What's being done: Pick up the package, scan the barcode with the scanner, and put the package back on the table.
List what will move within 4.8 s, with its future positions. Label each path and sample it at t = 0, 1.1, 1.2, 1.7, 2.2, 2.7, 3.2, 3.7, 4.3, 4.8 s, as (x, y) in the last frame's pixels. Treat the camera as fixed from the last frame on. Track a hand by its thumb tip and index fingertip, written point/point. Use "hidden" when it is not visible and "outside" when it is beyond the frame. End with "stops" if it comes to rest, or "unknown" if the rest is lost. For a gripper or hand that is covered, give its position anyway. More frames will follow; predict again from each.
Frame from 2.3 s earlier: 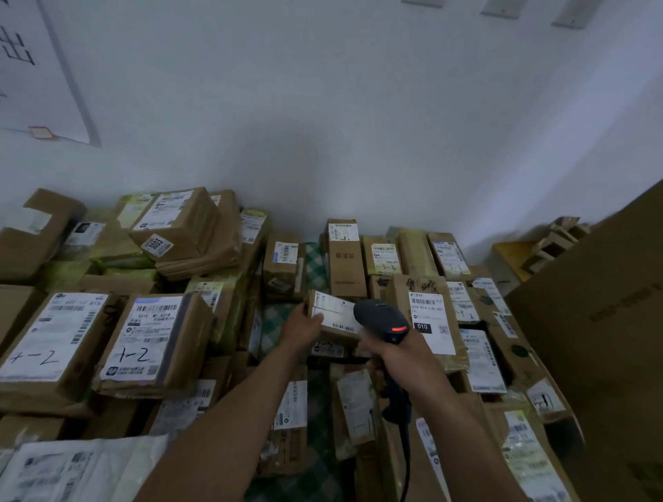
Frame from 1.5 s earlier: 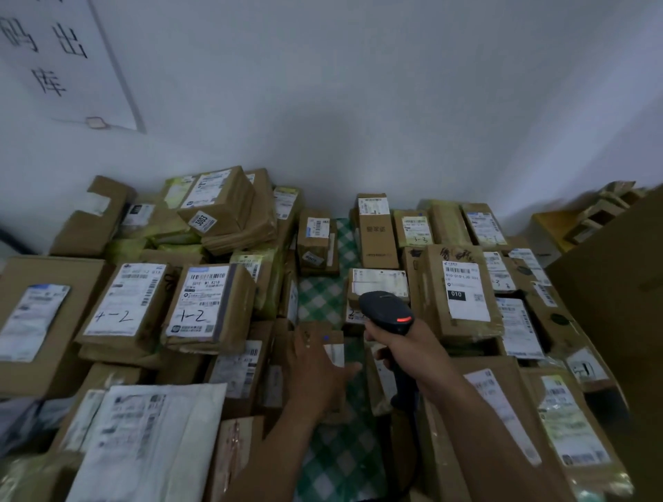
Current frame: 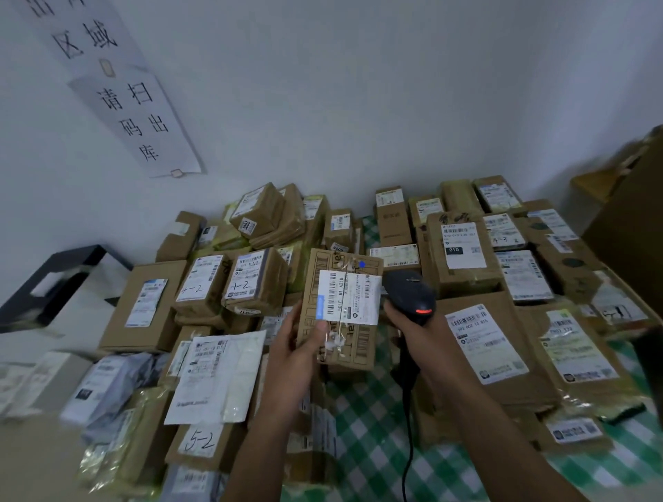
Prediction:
black handheld barcode scanner: (409, 297) (375, 314) (375, 314) (389, 311) (403, 338) (393, 352) (399, 340) (417, 328) (406, 316) (403, 333)
printed taped box with blue-white label: (342, 308) (328, 280) (328, 281) (335, 288) (373, 375) (387, 414) stops
long plain brown box with white label: hidden (339, 342) (339, 342) (339, 342) (339, 342) (339, 342) (333, 332) (332, 307) (344, 311) (339, 336)
left hand: (328, 321)/(312, 298) (315, 289)/(300, 253) (315, 291)/(301, 255) (326, 296)/(306, 261) (363, 380)/(338, 351) (372, 423)/(357, 402) (356, 367)/(345, 350) (365, 342)/(321, 328) (385, 355)/(343, 331) (345, 349)/(331, 336)
right hand: (383, 302)/(390, 295) (357, 332)/(372, 309) (356, 332)/(371, 308) (370, 326)/(379, 316) (382, 352)/(393, 335) (374, 366)/(384, 347) (381, 355)/(388, 349) (397, 341)/(405, 336) (375, 337)/(388, 317) (374, 340)/(386, 332)

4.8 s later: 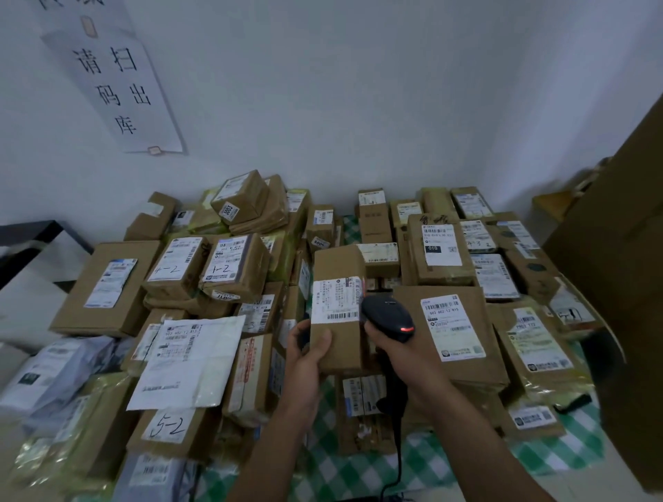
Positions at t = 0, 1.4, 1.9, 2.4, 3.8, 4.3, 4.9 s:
black handheld barcode scanner: (388, 318) (372, 304) (376, 305) (400, 299) (384, 296) (329, 314) (321, 322)
long plain brown box with white label: (339, 306) (303, 256) (313, 259) (336, 286) (351, 317) (349, 337) (349, 337)
small box with red-lettered tape: (255, 378) (255, 378) (255, 378) (255, 378) (255, 378) (264, 358) (256, 349)
left hand: (331, 333)/(316, 321) (316, 291)/(277, 252) (323, 295)/(283, 253) (343, 305)/(332, 286) (353, 321)/(348, 311) (283, 352)/(253, 330) (284, 346)/(258, 326)
right hand: (361, 323)/(371, 317) (349, 317)/(356, 315) (355, 316)/(360, 318) (378, 304)/(384, 301) (364, 300)/(367, 294) (307, 324)/(313, 314) (297, 332)/(308, 319)

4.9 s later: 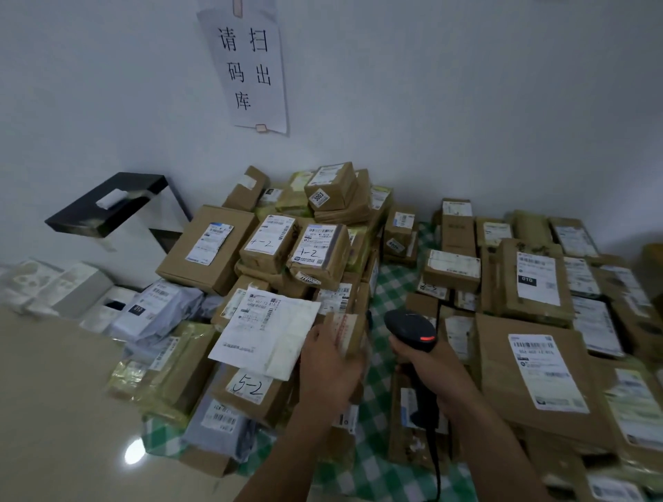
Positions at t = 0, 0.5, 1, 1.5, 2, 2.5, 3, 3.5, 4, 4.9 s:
black handheld barcode scanner: (411, 330) (406, 312) (416, 338) (424, 316) (446, 307) (459, 314) (498, 321) (496, 310) (476, 293) (467, 251)
small box with red-lettered tape: (344, 340) (332, 331) (315, 360) (339, 300) (405, 271) (422, 281) (430, 291) (456, 278) (463, 276) (464, 284)
left hand: (368, 343)/(343, 317) (338, 322)/(334, 297) (324, 339)/(338, 317) (338, 313)/(329, 288) (395, 286)/(374, 254) (407, 294)/(382, 263) (432, 317)/(405, 289) (464, 318)/(442, 290) (443, 310)/(450, 305) (413, 232)/(395, 217)
right hand: (387, 334)/(396, 324) (368, 319)/(393, 299) (372, 349)/(390, 328) (387, 317)/(412, 305) (424, 315)/(436, 305) (440, 323)/(452, 313) (474, 319)/(483, 316) (473, 308)/(483, 308) (455, 292)/(463, 287) (450, 253)/(454, 254)

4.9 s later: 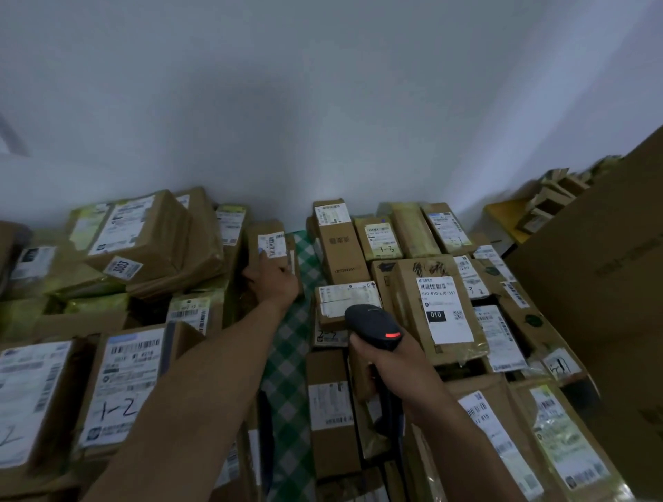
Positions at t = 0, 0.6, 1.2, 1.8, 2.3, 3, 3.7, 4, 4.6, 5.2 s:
black handheld barcode scanner: (374, 327) (424, 374) (450, 427) (418, 464) (406, 498) (410, 486) (419, 460) (386, 421) (349, 359) (351, 353)
small brown box with barcode label and QR sticker: (269, 252) (318, 357) (359, 469) (312, 401) (288, 385) (292, 380) (342, 368) (338, 358) (332, 354) (332, 354)
flat brown box with yellowish label: (291, 264) (291, 264) (291, 264) (291, 264) (291, 264) (291, 264) (291, 264) (291, 264) (277, 268) (279, 265)
left hand: (289, 269)/(261, 252) (313, 420)/(263, 359) outside/(314, 452) (308, 480)/(262, 394) (298, 464)/(250, 368) (297, 439)/(255, 375) (349, 409)/(343, 396) (345, 400)/(342, 379) (296, 295)/(284, 277) (310, 281)/(265, 272)
right hand: (352, 336)/(357, 333) (393, 382)/(409, 354) (398, 456)/(418, 408) (386, 500)/(400, 447) outside/(386, 487) outside/(388, 472) (389, 481)/(399, 450) (357, 439)/(370, 404) (327, 371)/(337, 353) (333, 366)/(344, 352)

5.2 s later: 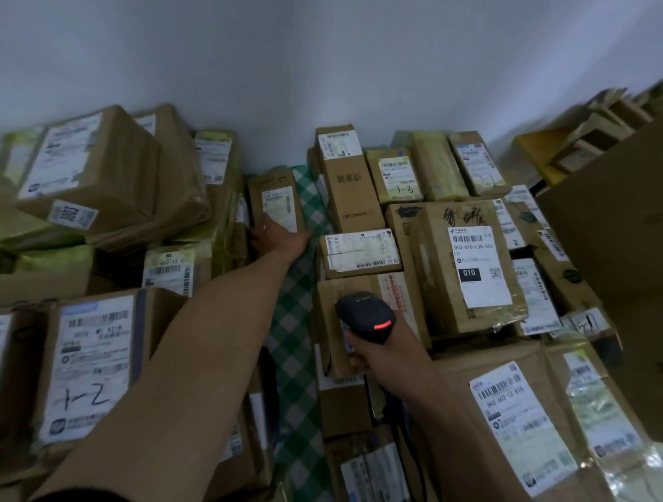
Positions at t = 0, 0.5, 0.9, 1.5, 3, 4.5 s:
black handheld barcode scanner: (366, 317) (377, 322) (504, 452) outside outside outside
flat brown box with yellowish label: (278, 208) (291, 221) outside outside outside outside
narrow orange-brown box marked 1-2: (261, 468) (261, 468) (261, 468) (261, 468) (261, 468) (228, 493)
left hand: (314, 227)/(261, 215) (337, 256)/(289, 219) outside/(336, 428) outside outside outside
right hand: (346, 332)/(358, 314) (357, 340)/(355, 331) (462, 471)/(472, 436) outside outside outside

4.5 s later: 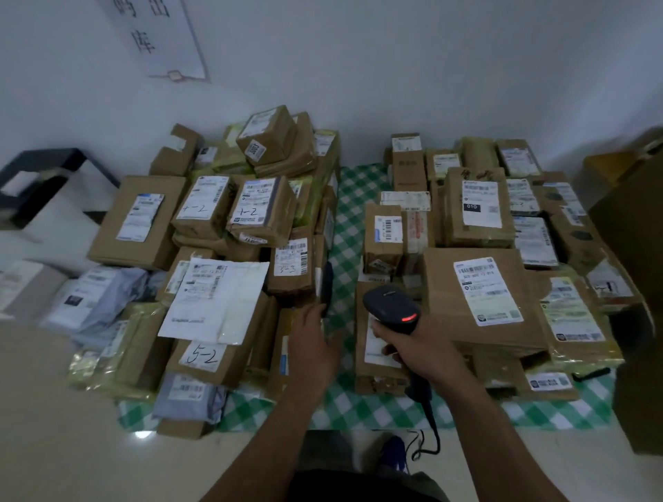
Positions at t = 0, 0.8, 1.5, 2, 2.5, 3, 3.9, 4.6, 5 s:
black handheld barcode scanner: (392, 309) (365, 345) (355, 342) (354, 350) (287, 376) (290, 372) (384, 356) (354, 376) (350, 385)
narrow orange-brown box marked 1-2: (287, 352) (323, 329) (314, 353) (281, 343) (245, 328) (233, 327) (336, 311) (338, 326) (338, 326)
box wrapped in yellowish tape: hidden hidden hidden (298, 374) (298, 374) (298, 374) (298, 374) (299, 351) (306, 366)
left hand: (337, 329)/(324, 306) (327, 358)/(288, 314) (296, 408)/(269, 330) (245, 374)/(229, 334) (227, 346)/(204, 318) (233, 340)/(209, 311) (374, 346)/(332, 326) (332, 388)/(296, 338) (320, 398)/(289, 343)
right hand: (374, 323)/(379, 313) (341, 357)/(351, 345) (303, 349)/(336, 325) (323, 345)/(344, 334) (262, 395)/(281, 365) (265, 392)/(286, 356) (354, 367)/(368, 361) (327, 387)/(342, 376) (323, 396)/(338, 384)

